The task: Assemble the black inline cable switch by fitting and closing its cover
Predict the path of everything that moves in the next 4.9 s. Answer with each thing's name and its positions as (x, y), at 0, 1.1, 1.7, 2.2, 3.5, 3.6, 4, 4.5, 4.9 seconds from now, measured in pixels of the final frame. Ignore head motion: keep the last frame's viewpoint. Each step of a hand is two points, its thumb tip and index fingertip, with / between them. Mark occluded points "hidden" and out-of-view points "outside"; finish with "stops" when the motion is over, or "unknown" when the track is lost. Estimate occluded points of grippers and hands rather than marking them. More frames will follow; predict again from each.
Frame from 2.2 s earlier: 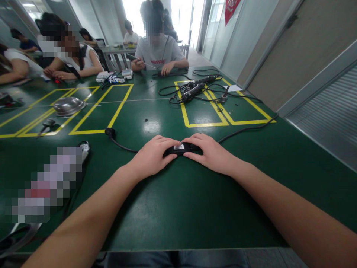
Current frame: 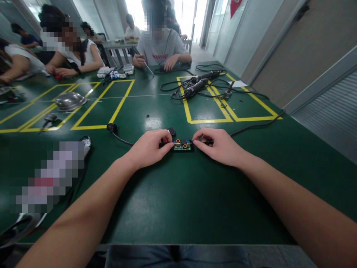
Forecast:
black switch cover with white label: (167, 133) (167, 133) (167, 133) (167, 133) (181, 144) stops
left hand: (172, 144)/(170, 146) (165, 145)/(167, 146) (166, 145)/(167, 149) (166, 145)/(167, 150) (178, 149)/(183, 143) (177, 150)/(183, 142) (176, 151)/(181, 142) (177, 152)/(180, 137) (178, 152)/(179, 141)
right hand: (194, 143)/(192, 145) (194, 144)/(191, 145) (193, 146)/(192, 148) (193, 146)/(192, 148) (185, 150)/(183, 143) stops

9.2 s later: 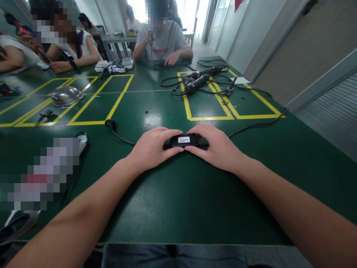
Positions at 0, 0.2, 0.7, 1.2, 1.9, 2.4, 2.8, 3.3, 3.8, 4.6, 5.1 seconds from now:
black switch cover with white label: (184, 139) (183, 143) (184, 140) (183, 144) (183, 143) (180, 135) (168, 131) stops
left hand: (181, 148)/(181, 134) (179, 151)/(181, 139) (182, 149)/(182, 133) (180, 151)/(182, 137) (180, 151)/(182, 138) (176, 141)/(178, 129) (166, 133)/(167, 127) (172, 145)/(170, 147) (166, 143)/(171, 140) (169, 145)/(167, 148) (167, 145)/(167, 149)
right hand: (184, 146)/(185, 140) (184, 151)/(184, 144) (185, 146)/(184, 138) (183, 150)/(182, 142) (184, 151)/(181, 143) (186, 154)/(185, 135) (195, 146)/(197, 145) (194, 146)/(195, 145) (197, 141)/(195, 143) (196, 143)/(195, 146) (195, 143)/(194, 146)

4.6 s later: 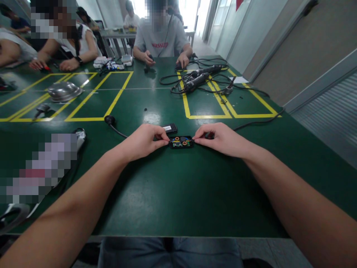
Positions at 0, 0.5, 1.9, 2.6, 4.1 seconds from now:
black switch cover with white label: (167, 129) (167, 129) (181, 139) (181, 140) (173, 131)
left hand: (167, 142)/(165, 146) (165, 143)/(166, 146) (178, 145)/(184, 138) (177, 147)/(183, 139) (170, 142)/(168, 143)
right hand: (193, 141)/(193, 144) (193, 141)/(192, 144) (193, 129)/(185, 132) (189, 137)/(184, 138) (192, 141)/(193, 143)

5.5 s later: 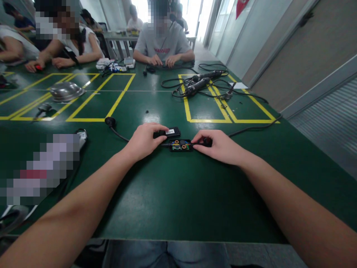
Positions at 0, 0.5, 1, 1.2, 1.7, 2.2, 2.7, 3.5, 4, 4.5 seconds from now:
black switch cover with white label: (170, 132) (180, 143) (181, 142) (181, 141) (169, 132) (171, 133) (171, 133) (169, 132) (181, 142) (181, 142)
left hand: (165, 136)/(169, 130) (175, 147)/(181, 142) (175, 149)/(181, 141) (176, 149)/(180, 140) (163, 137)/(163, 135) (170, 146)/(166, 147) (166, 145)/(168, 145) (165, 136)/(169, 129) (177, 147)/(182, 140) (177, 147)/(183, 142)
right hand: (193, 146)/(193, 146) (188, 150)/(183, 140) (187, 150)/(184, 141) (186, 150)/(183, 141) (192, 146)/(191, 145) (190, 145)/(190, 147) (193, 144)/(192, 147) (192, 146)/(187, 143) (186, 151)/(183, 138) (185, 150)/(183, 141)

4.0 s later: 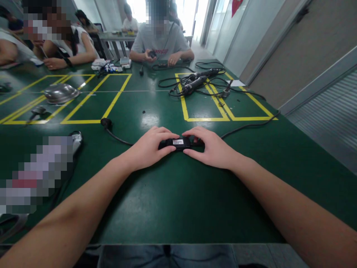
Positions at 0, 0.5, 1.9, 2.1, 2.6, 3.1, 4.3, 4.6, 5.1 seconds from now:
black switch cover with white label: (178, 142) (178, 143) (165, 131) (165, 131) (165, 131) (163, 132) (178, 143) stops
left hand: (174, 148)/(179, 140) (174, 148)/(180, 142) (169, 145)/(166, 147) (165, 142)/(164, 142) (162, 145)/(163, 149) (162, 137)/(166, 127) (174, 149)/(180, 143) stops
right hand: (184, 151)/(180, 138) (183, 150)/(180, 142) (187, 146)/(189, 146) (192, 140)/(191, 143) (190, 146)/(191, 148) (192, 147)/(187, 142) (184, 152)/(181, 142) stops

